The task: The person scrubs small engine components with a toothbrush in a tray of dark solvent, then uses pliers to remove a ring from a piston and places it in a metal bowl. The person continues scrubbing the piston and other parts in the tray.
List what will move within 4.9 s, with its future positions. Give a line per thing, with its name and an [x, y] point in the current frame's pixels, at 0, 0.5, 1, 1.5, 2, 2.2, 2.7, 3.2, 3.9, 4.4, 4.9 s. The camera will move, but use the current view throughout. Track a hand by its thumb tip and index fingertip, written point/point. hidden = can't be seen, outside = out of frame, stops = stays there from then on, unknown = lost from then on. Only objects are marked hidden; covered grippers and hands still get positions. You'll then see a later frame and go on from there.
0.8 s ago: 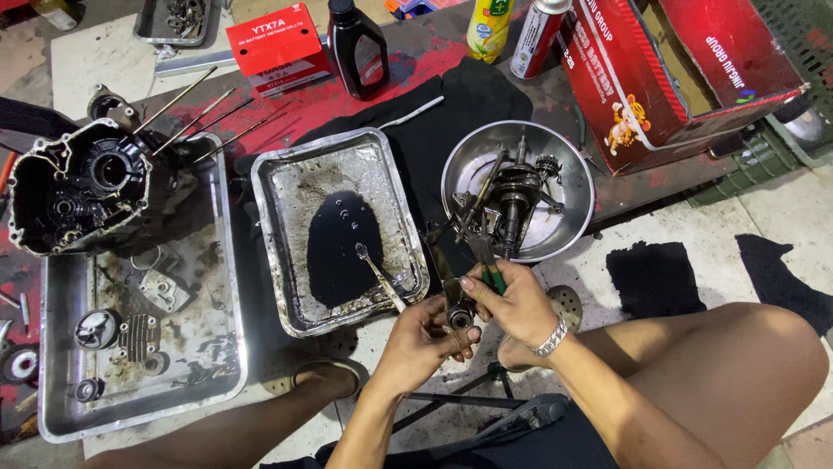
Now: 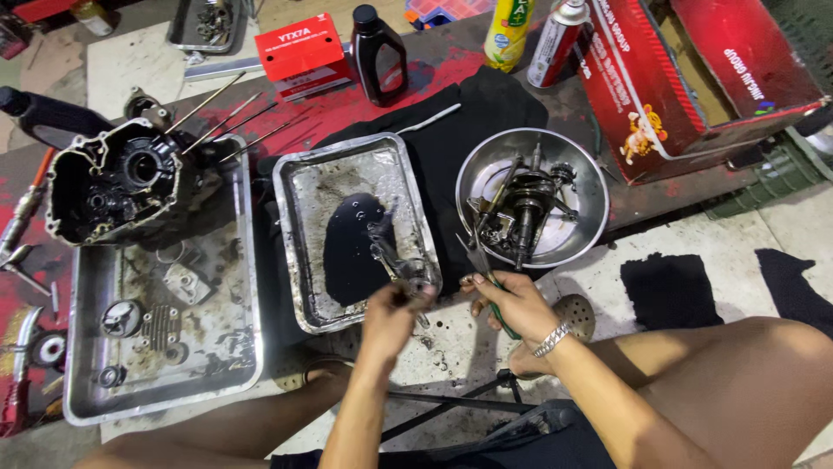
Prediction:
green-handled pliers: [485, 278] [493, 280] [607, 219] stops
yellow-green toothbrush: [405, 283] [405, 283] [405, 283] [405, 283] [406, 283] [405, 275] [346, 288] [350, 285] [368, 274] [371, 276] [359, 289]
small dark metal engine part: [401, 271] [352, 274] [353, 274] [362, 271] [345, 270] [340, 282] [342, 284] [339, 278] [335, 274] [338, 279] [341, 279]
left hand: [434, 292]/[413, 284] [376, 292]/[351, 292] [372, 291]/[353, 290] [370, 294]/[351, 285] [346, 284]/[337, 282] [341, 302]/[333, 297] [347, 290]/[340, 277] [347, 289]/[341, 280] [340, 285]/[335, 275] [340, 289]/[336, 274] [348, 286]/[337, 279]
right hand: [477, 279]/[465, 287] [487, 271]/[470, 281] [607, 196]/[614, 214] [512, 228]/[519, 224] [417, 299]/[433, 286] [420, 296]/[431, 274] [378, 311]/[373, 285] [386, 309]/[382, 286] [405, 290]/[390, 272] [407, 293]/[393, 276] [389, 319]/[388, 296]

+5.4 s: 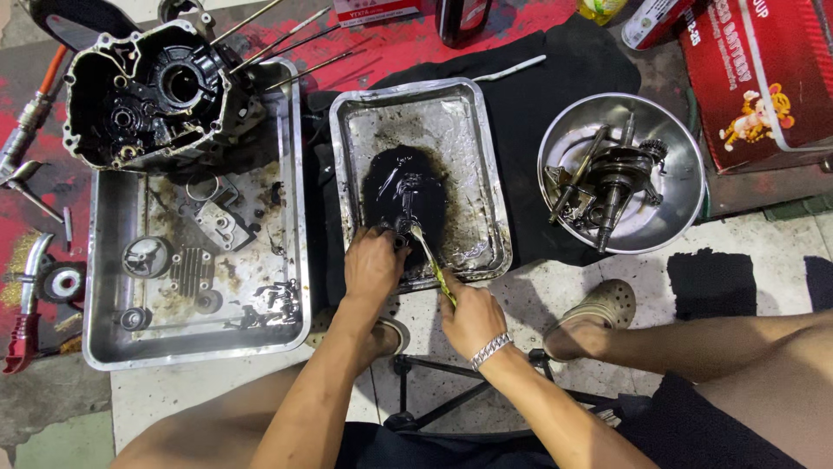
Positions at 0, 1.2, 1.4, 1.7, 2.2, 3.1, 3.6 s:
yellow-green toothbrush: [436, 267] [462, 218] [439, 215] [431, 211] [477, 247] [459, 244] [456, 242]
small dark metal engine part: [398, 237] [401, 236] [401, 234] [401, 234] [402, 219] [384, 188] [384, 188]
left hand: [408, 252]/[394, 241] [407, 246]/[395, 239] [407, 244]/[396, 237] [408, 245]/[396, 238] [405, 210]/[395, 220] [364, 182]/[369, 199] [364, 182]/[366, 198]
right hand: [445, 299]/[447, 269] [460, 246]/[466, 217] [455, 249]/[456, 218] [448, 242]/[444, 212] [478, 268]/[485, 243] [472, 274]/[478, 252] [468, 274]/[477, 252]

